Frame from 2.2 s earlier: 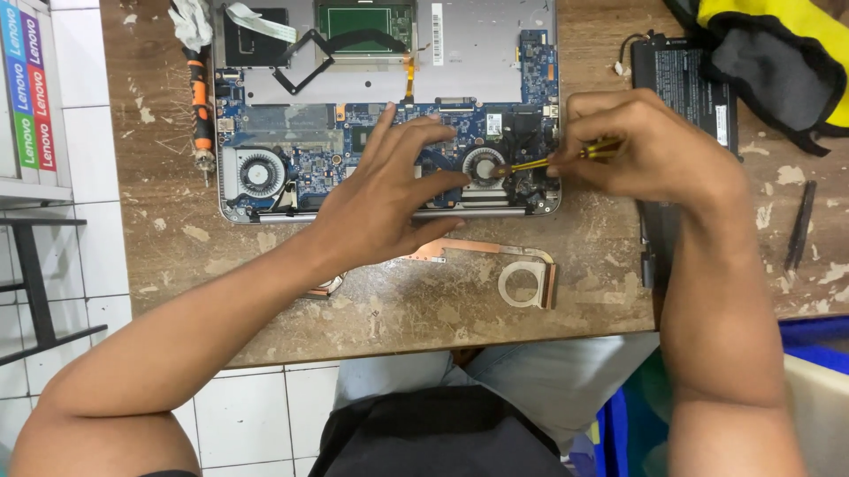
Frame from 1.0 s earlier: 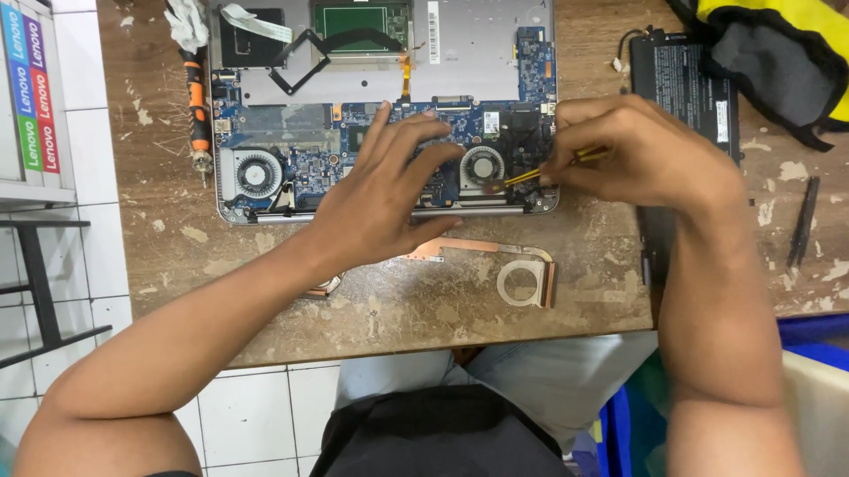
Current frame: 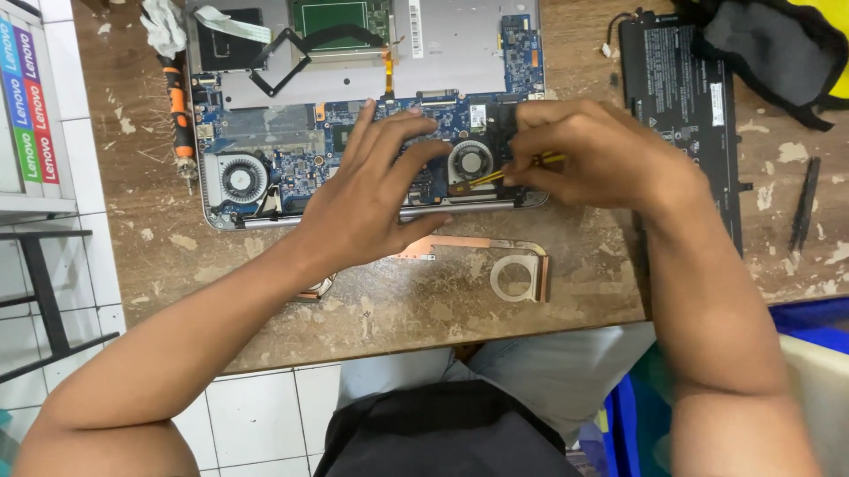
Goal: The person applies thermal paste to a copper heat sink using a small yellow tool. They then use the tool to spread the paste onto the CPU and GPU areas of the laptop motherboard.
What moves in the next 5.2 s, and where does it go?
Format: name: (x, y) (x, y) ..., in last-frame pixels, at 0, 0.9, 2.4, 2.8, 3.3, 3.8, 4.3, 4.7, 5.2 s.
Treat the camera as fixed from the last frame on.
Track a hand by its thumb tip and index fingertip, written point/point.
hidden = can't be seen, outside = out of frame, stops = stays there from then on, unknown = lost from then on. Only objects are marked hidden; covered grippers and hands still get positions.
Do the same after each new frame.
small yellow-handled brush: (507, 172) (533, 173) (493, 161) (491, 144) (526, 137) (529, 161) (501, 169) (487, 144) (522, 138)
right hand: (513, 179)/(525, 177) (543, 175)/(548, 177) (499, 167)/(500, 163) (498, 153)/(499, 151) (525, 152)/(539, 146) (537, 175)/(541, 169) (511, 172)/(510, 173) (497, 143)/(502, 149) (525, 150)/(540, 148)

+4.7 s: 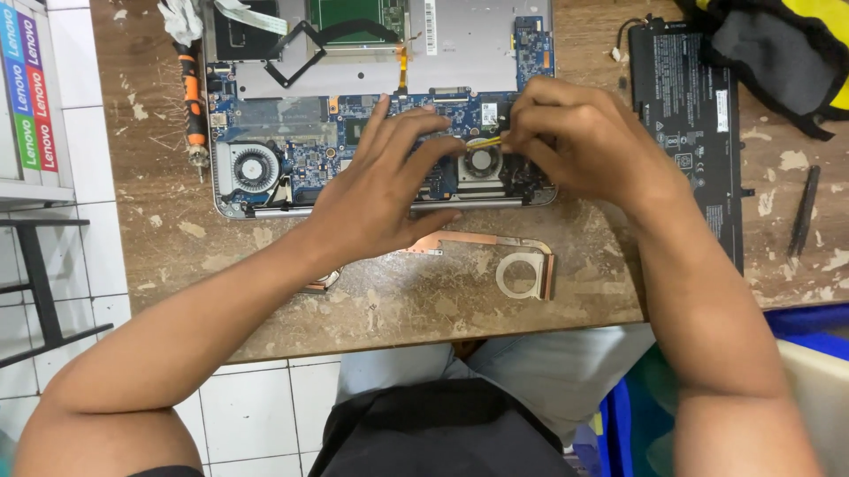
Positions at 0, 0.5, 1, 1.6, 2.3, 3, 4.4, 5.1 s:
small yellow-handled brush: (499, 140) (533, 136) (535, 137) (520, 169) (511, 173) (525, 170) (522, 171) (456, 192)
left hand: (460, 219)/(461, 148) (459, 219)/(460, 148) (459, 218)/(459, 147) (460, 218)/(458, 148) (461, 219)/(459, 147) (460, 217)/(456, 148) (393, 184)/(435, 137) (353, 145)/(368, 118)
right hand: (509, 140)/(514, 146) (535, 148)/(551, 146) (535, 149)/(550, 148) (528, 179)/(532, 180) (524, 178)/(524, 181) (538, 178)/(538, 177) (530, 173)/(532, 178) (471, 184)/(472, 197)

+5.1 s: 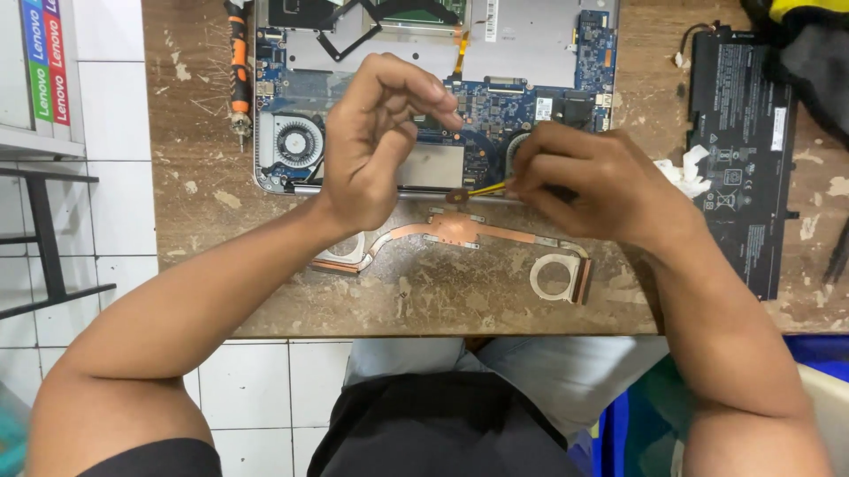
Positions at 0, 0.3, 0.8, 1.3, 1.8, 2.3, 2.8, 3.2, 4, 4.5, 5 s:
small yellow-handled brush: (504, 186) (512, 158) (514, 153) (533, 127) (490, 142) (422, 134) (438, 169) (447, 137) (498, 108) (496, 101) (507, 127)
opened silver laptop with exposed motherboard: (435, 78) (435, 78) (435, 78) (435, 78) (435, 78) (435, 78) (435, 78) (435, 78) (470, 67) (526, 73) (512, 74)
left hand: (410, 128)/(434, 101) (409, 121)/(438, 113) (425, 145)/(452, 160) (446, 201)/(452, 184) (478, 263)/(461, 172) (483, 283)/(466, 176) (477, 277)/(463, 186) (462, 252)/(451, 195) (474, 181)/(481, 148) (521, 190)/(538, 156) (475, 151)/(447, 152)
right hand: (519, 179)/(521, 192) (527, 159)/(539, 170) (526, 161)/(533, 162) (531, 135)/(550, 139) (496, 152)/(501, 153) (435, 139)/(437, 138) (453, 169)/(457, 173) (446, 145)/(450, 132) (497, 111)/(498, 100) (494, 105)/(497, 91) (482, 132)/(466, 105)

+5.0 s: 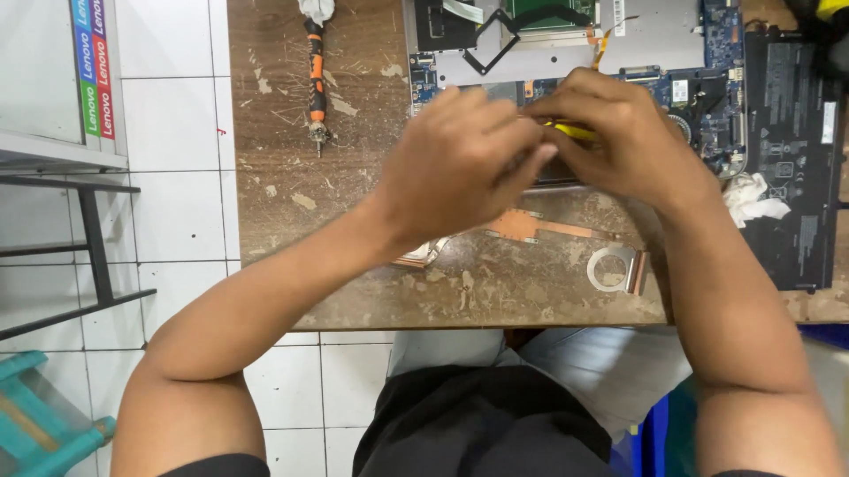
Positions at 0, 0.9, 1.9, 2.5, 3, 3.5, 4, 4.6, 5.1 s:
small yellow-handled brush: (568, 130) (480, 159) (493, 156) (502, 160) (491, 167) (505, 168) (477, 164) (504, 163) (489, 166)
left hand: (553, 152)/(521, 154) (447, 128)/(451, 127) (456, 136)/(452, 132) (457, 137)/(453, 132) (459, 137)/(455, 131) (459, 136)/(455, 128) (461, 121)/(459, 117) (451, 119)/(440, 123) (451, 117)/(442, 123)
right hand: (543, 135)/(529, 111) (496, 162)/(492, 152) (512, 156)/(507, 149) (521, 164)/(508, 153) (507, 173)/(498, 158) (515, 184)/(507, 166) (493, 171)/(496, 160) (519, 168)/(514, 163) (500, 180)/(491, 164)

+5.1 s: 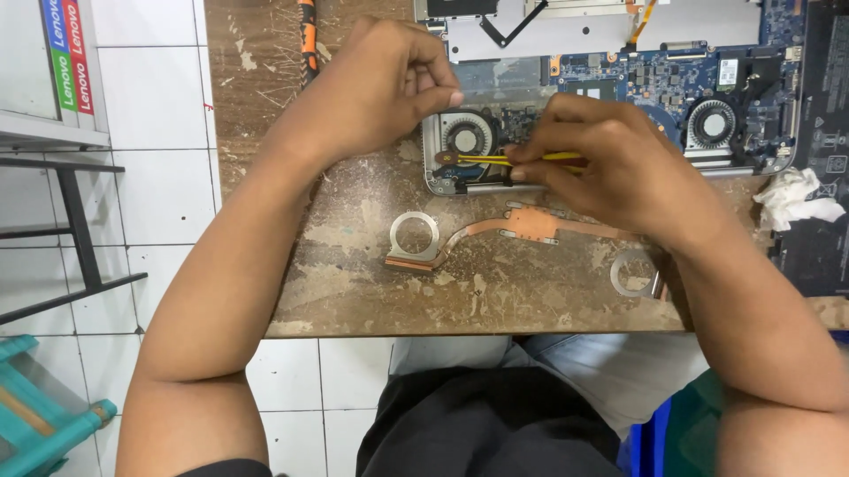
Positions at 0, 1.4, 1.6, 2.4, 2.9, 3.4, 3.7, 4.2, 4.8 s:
small yellow-handled brush: (507, 159) (493, 162) (511, 131) (492, 167) (508, 155) (547, 127) (509, 124) (506, 115) (546, 136)
left hand: (465, 103)/(454, 109) (461, 92)/(443, 103) (459, 90)/(443, 102) (464, 82)/(445, 104) (468, 86)/(449, 99) (450, 167)/(452, 118) (448, 173)/(456, 102) (442, 174)/(463, 98) (466, 131)/(460, 95)
right hand: (519, 175)/(509, 157) (505, 177)/(503, 159) (517, 146)/(525, 130) (508, 172)/(511, 167) (520, 161)/(522, 153) (554, 137)/(554, 128) (521, 133)/(519, 122) (517, 128)/(536, 122) (554, 157)/(558, 146)

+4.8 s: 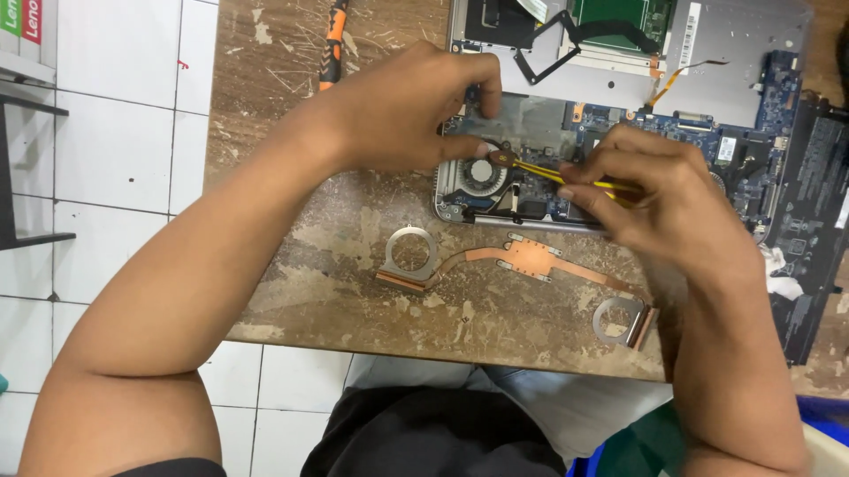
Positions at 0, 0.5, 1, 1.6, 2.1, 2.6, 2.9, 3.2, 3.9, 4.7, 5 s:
small yellow-handled brush: (557, 175) (548, 191) (574, 173) (520, 199) (547, 200) (502, 189) (509, 200) (510, 198) (504, 152) (553, 179) (550, 197)
left hand: (481, 154)/(482, 118) (481, 141)/(483, 117) (479, 140)/(483, 115) (480, 140)/(481, 117) (482, 140)/(483, 115) (480, 139)/(481, 116) (482, 138)/(481, 117) (488, 108)/(478, 113) (489, 103)/(473, 114) (477, 175)/(474, 123) (480, 160)/(474, 121)
right hand: (562, 198)/(567, 187) (554, 206)/(558, 204) (582, 187)/(594, 176) (525, 216)/(528, 205) (554, 210)/(556, 201) (511, 201)/(526, 192) (515, 214)/(520, 196) (515, 215)/(519, 197) (522, 166)/(528, 157) (557, 200)/(562, 191) (560, 222)/(561, 209)

